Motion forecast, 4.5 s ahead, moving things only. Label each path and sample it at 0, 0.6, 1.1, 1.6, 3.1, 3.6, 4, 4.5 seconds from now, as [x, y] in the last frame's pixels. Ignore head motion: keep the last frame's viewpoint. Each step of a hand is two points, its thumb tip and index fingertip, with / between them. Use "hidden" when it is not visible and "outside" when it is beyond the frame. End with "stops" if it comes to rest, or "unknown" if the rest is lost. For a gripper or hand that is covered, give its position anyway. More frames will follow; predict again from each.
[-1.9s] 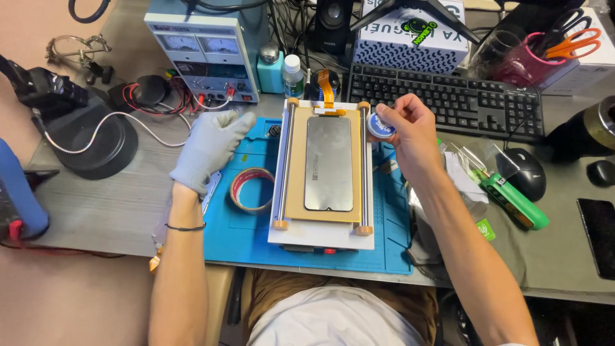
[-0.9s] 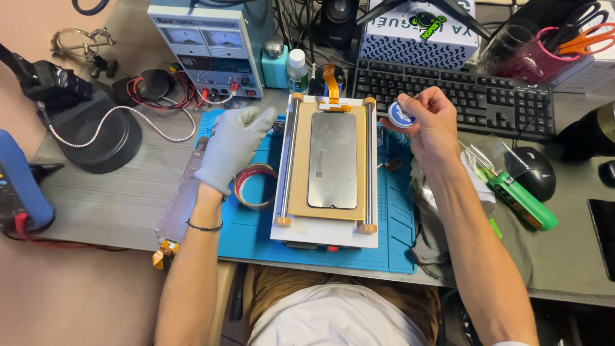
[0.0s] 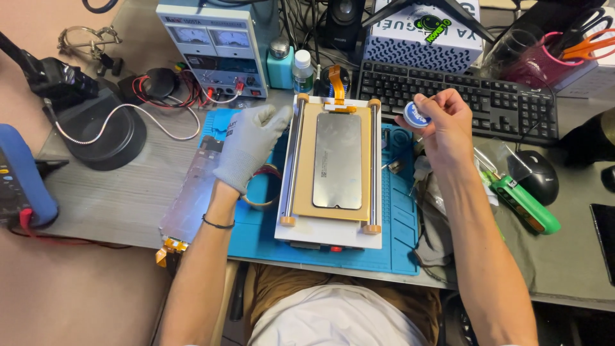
left hand: [285, 112]/[280, 125] [293, 107]/[282, 124] [296, 106]/[285, 124] [296, 107]/[287, 123] [290, 114]/[274, 132] [287, 110]/[269, 130] stops
right hand: [417, 96]/[436, 104] [423, 94]/[442, 104] [427, 93]/[446, 103] [427, 95]/[447, 106] [426, 103]/[446, 115] [422, 105]/[442, 116] [419, 104]/[436, 114] [414, 106]/[432, 117]

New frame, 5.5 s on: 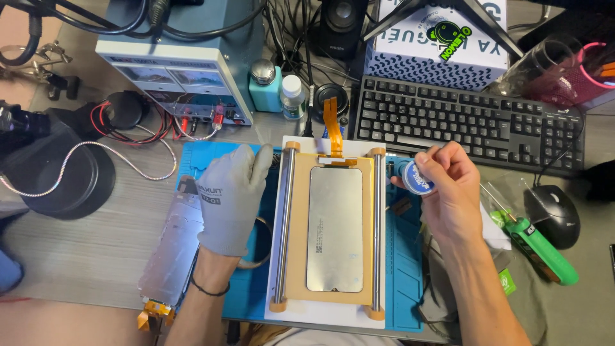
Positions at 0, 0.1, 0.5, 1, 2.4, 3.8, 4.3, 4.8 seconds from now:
small wire spool with blue label: [418, 178] [418, 177] [421, 173] [428, 171] [437, 166] [442, 164] [440, 168] [435, 169]
left hand: [270, 146]/[248, 182] [269, 146]/[248, 183] [272, 151]/[251, 187] [280, 153]/[257, 189] [288, 159]/[268, 194] [285, 168]/[263, 190] [286, 160]/[266, 186] [287, 156]/[261, 183]
right hand: [418, 154]/[439, 169] [419, 153]/[440, 167] [424, 150]/[443, 165] [430, 148]/[450, 161] [443, 143]/[462, 156] [445, 146]/[469, 160] [444, 148]/[467, 162] [439, 146]/[459, 159]

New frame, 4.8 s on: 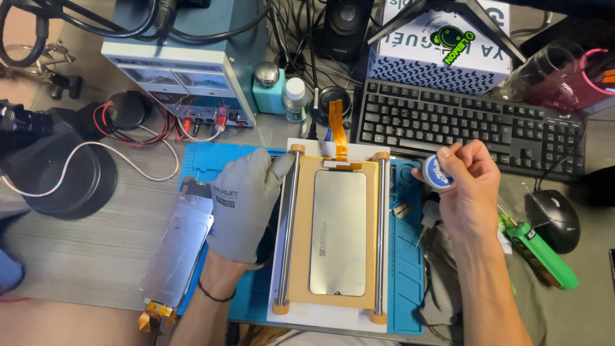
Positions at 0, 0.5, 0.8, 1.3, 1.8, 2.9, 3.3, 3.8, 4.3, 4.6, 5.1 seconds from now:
small wire spool with blue label: [438, 172] [436, 175] [434, 176] [428, 179] [419, 182] [431, 175] [442, 170] [453, 166] [450, 178] [442, 183] [498, 158]
left hand: [291, 158]/[264, 184] [291, 153]/[261, 181] [287, 154]/[257, 182] [280, 152]/[249, 180] [271, 148]/[242, 178] [284, 151]/[256, 179] [287, 153]/[257, 180] [256, 146]/[268, 138] [241, 155]/[245, 143] [238, 161]/[246, 153] [145, 158]/[141, 127]
right hand: [443, 150]/[462, 162] [437, 153]/[459, 167] [437, 154]/[458, 170] [429, 157]/[450, 173] [416, 159]/[440, 178] [433, 151]/[452, 167] [447, 147]/[462, 164] [464, 142]/[473, 165] [461, 143]/[472, 165] [452, 142]/[471, 160] [523, 126]/[528, 143]

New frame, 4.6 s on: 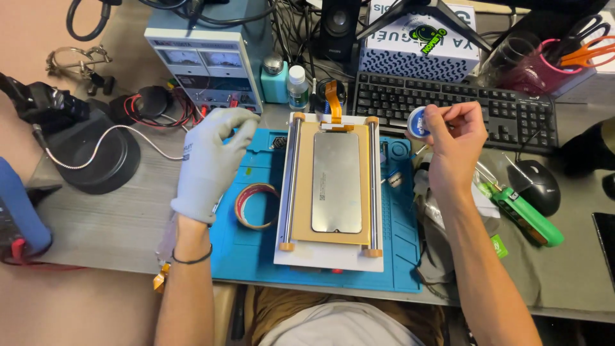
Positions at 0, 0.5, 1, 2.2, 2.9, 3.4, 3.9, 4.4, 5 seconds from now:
small wire spool with blue label: [420, 123] [465, 106] [501, 196] hidden [491, 206] stops
metal blade with green grip: hidden [442, 159] [442, 159] [449, 159] [477, 148] [409, 248] [379, 253] stops
left hand: [251, 119]/[258, 114] [180, 104]/[177, 86] [296, 195]/[302, 184] [298, 251]/[307, 246] [302, 252]/[310, 245] [330, 283]/[345, 284] [343, 270]/[350, 263] [338, 268]/[343, 269] [340, 270]/[345, 269]
right hand: [429, 102]/[446, 116] [487, 87]/[493, 101] [507, 192]/[518, 192] [465, 160]/[450, 154] [478, 154]/[480, 146] [422, 257]/[426, 257] [393, 266]/[395, 267] [392, 261]/[393, 264] [395, 261]/[393, 262]

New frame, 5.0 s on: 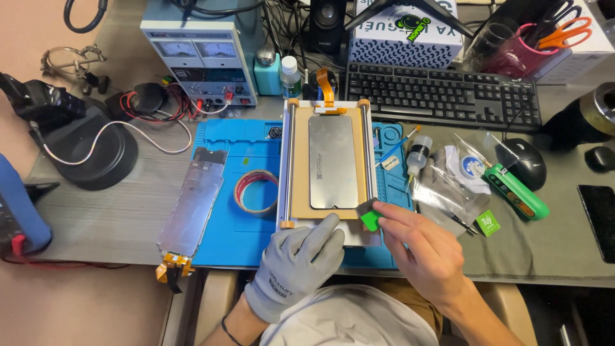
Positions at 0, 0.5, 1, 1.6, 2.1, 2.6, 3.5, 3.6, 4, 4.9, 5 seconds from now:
left hand: [334, 237]/[339, 236] [333, 237]/[339, 236] [332, 235]/[337, 236] [342, 234]/[337, 228] [338, 233]/[338, 231] [336, 230]/[333, 237] [339, 230]/[327, 243] stops
right hand: [385, 224]/[384, 224] [388, 222]/[386, 226] [388, 219]/[386, 225] [389, 220]/[384, 219] [379, 228]/[386, 214] [371, 230]/[384, 219] [371, 227]/[385, 220] stops

